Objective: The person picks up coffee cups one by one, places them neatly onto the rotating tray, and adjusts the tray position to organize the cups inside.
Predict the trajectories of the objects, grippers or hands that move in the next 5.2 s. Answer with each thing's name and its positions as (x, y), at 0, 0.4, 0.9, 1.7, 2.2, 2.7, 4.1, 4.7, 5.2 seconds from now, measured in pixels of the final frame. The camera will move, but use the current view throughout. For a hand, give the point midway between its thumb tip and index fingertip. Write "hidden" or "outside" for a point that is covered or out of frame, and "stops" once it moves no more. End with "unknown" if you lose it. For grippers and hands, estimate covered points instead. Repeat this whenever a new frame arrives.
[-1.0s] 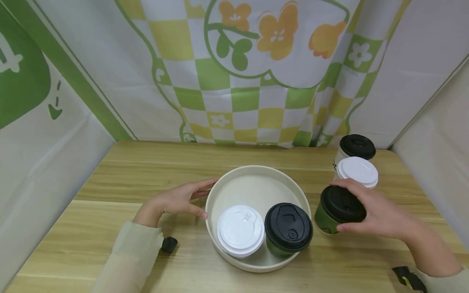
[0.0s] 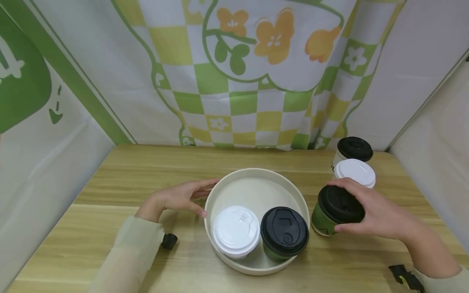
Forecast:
white cup with white lid: (236, 232) (236, 232) (236, 232) (232, 230) (228, 226) (225, 222) (224, 220) (222, 216) (221, 213)
green cup with black lid: (284, 234) (284, 234) (284, 234) (280, 237) (276, 238) (271, 239) (267, 240) (262, 240) (258, 240)
green cup with black lid: (338, 210) (340, 209) (341, 207) (342, 208) (343, 206) (345, 206) (345, 201) (346, 199) (349, 194)
left hand: (210, 195) (202, 193) (199, 208) (202, 205) (204, 201) (206, 195) (197, 210) (199, 206) (201, 202)
right hand: (320, 205) (322, 203) (324, 203) (326, 202) (327, 202) (329, 201) (329, 198) (330, 194) (333, 190)

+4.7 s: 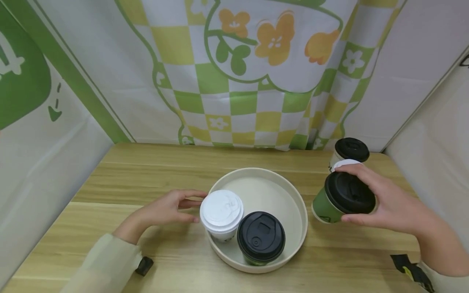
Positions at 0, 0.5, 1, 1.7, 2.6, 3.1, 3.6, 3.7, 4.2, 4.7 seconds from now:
white cup with white lid: (221, 215) (220, 212) (220, 210) (219, 208) stops
green cup with black lid: (261, 238) (257, 238) (254, 238) (252, 237) stops
green cup with black lid: (344, 198) (347, 193) (339, 192) (321, 196) (304, 208) (297, 215) (295, 221) stops
left hand: (199, 205) (201, 200) (201, 199) (202, 196) stops
right hand: (328, 194) (330, 189) (323, 188) (306, 194) (289, 205) (281, 211) (279, 218) (280, 218) (277, 220) (280, 222)

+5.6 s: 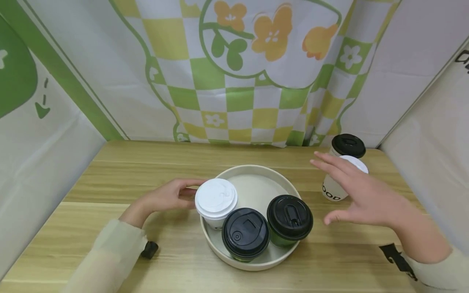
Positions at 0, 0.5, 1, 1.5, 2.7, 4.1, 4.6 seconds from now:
white lettered cup with white lid: (344, 178) (344, 178) (344, 178) (344, 178) (351, 181) (358, 182) (361, 180)
left hand: (200, 192) (196, 200) (198, 203) (198, 203) (200, 201) stops
right hand: (308, 191) (327, 170) (337, 163) (337, 167) (333, 171) stops

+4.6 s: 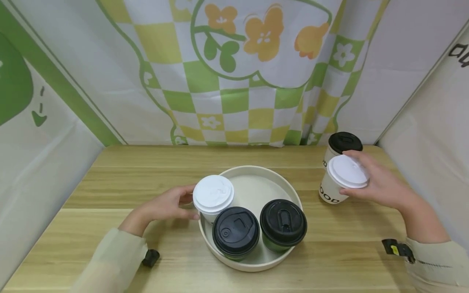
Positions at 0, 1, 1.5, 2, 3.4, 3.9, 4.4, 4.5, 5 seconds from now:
white cup with white lid: (213, 199) (214, 195) (214, 195) (214, 195) (217, 185) (218, 183) stops
green cup with black lid: (236, 233) (232, 231) (232, 231) (232, 231) (223, 225) (221, 223) stops
green cup with black lid: (283, 225) (280, 227) (281, 228) (281, 228) (272, 233) (269, 235) (267, 235) stops
left hand: (200, 201) (201, 199) (191, 202) (190, 212) (196, 201) (198, 199) stops

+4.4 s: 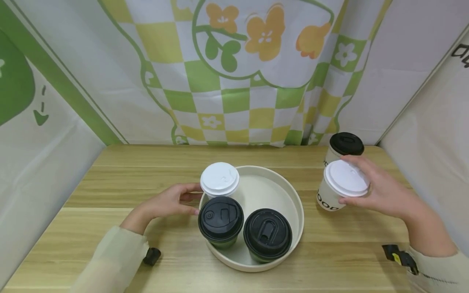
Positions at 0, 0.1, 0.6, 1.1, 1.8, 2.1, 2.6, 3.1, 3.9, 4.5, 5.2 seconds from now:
white cup with white lid: (220, 181) (220, 181) (220, 180) (220, 180) (223, 178) (225, 177) (227, 176) stops
green cup with black lid: (221, 222) (221, 222) (220, 220) (220, 220) (218, 217) (217, 215) (215, 212) stops
green cup with black lid: (267, 235) (267, 236) (265, 236) (265, 236) (261, 236) (257, 236) (253, 237) (251, 236) stops
white lettered cup with white lid: (342, 186) (342, 186) (342, 186) (341, 186) (340, 185) (341, 183) (342, 179) (336, 180) (318, 186) (299, 199) (289, 210)
left hand: (199, 197) (199, 197) (199, 195) (193, 207) (194, 206) (195, 204) (196, 201) (197, 200) stops
right hand: (330, 178) (330, 178) (329, 180) (329, 180) (328, 178) (329, 177) (329, 174) (324, 175) (306, 184) (287, 195) (276, 207)

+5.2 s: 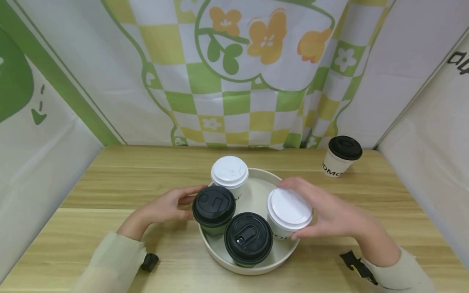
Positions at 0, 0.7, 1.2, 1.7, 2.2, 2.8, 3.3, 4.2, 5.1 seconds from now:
right hand: (276, 210) (275, 215) (274, 217) (277, 218) (284, 207) (292, 192) (301, 178) (319, 155) (338, 145)

